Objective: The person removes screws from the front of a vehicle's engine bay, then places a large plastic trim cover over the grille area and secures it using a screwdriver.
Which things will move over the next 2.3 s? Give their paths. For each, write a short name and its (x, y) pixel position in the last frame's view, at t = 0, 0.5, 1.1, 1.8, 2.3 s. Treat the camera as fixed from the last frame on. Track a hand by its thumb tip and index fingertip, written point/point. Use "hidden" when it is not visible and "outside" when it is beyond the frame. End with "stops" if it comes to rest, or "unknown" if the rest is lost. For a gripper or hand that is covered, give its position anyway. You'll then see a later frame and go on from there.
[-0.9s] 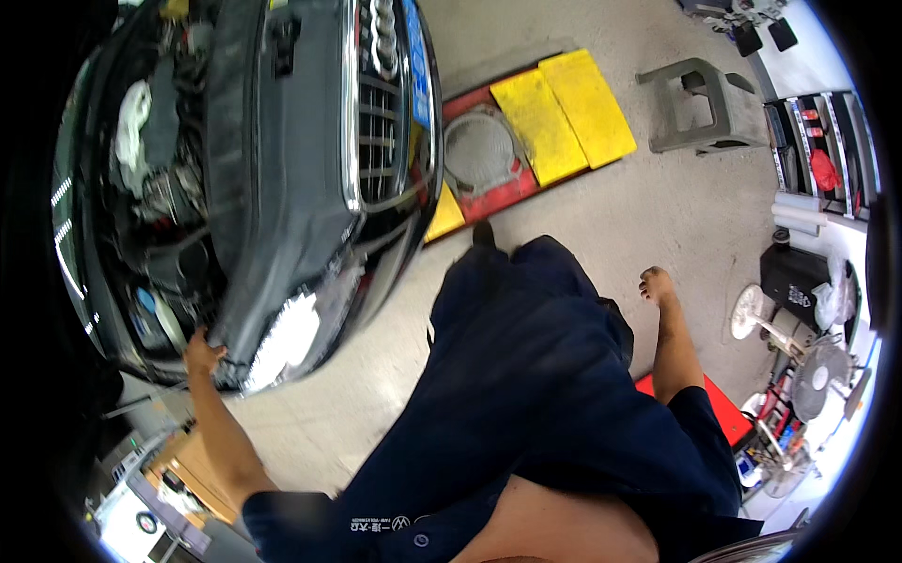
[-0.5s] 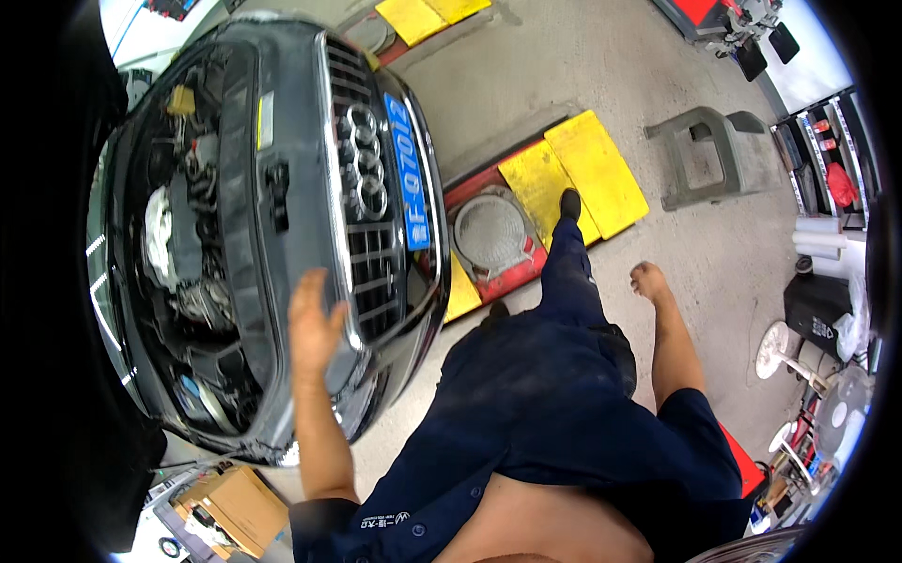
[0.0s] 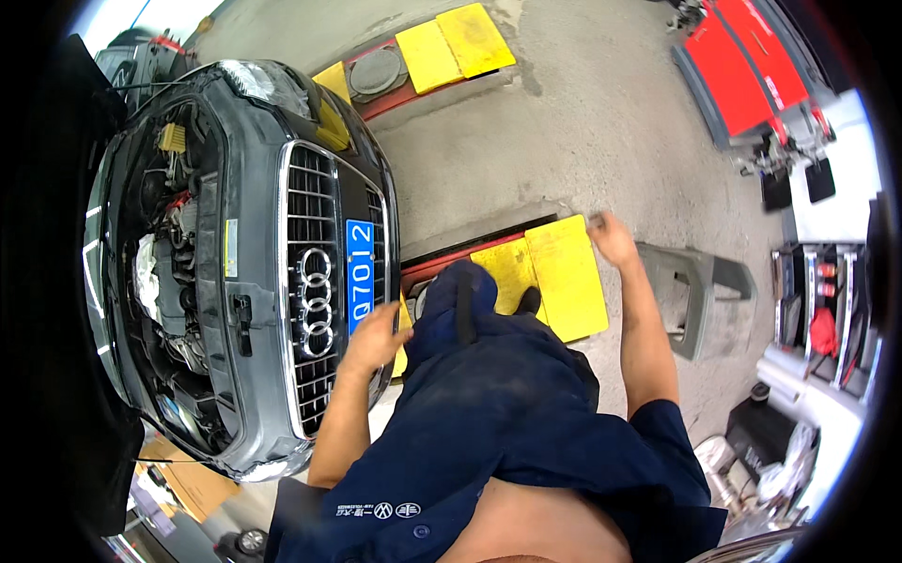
left hand: (410, 334)/(398, 306) (363, 116)/(343, 99) (263, 90)/(275, 94) (295, 1)/(294, 9) (321, 29)/(325, 31)
right hand: (591, 232)/(594, 223) (637, 197)/(638, 204) outside outside outside

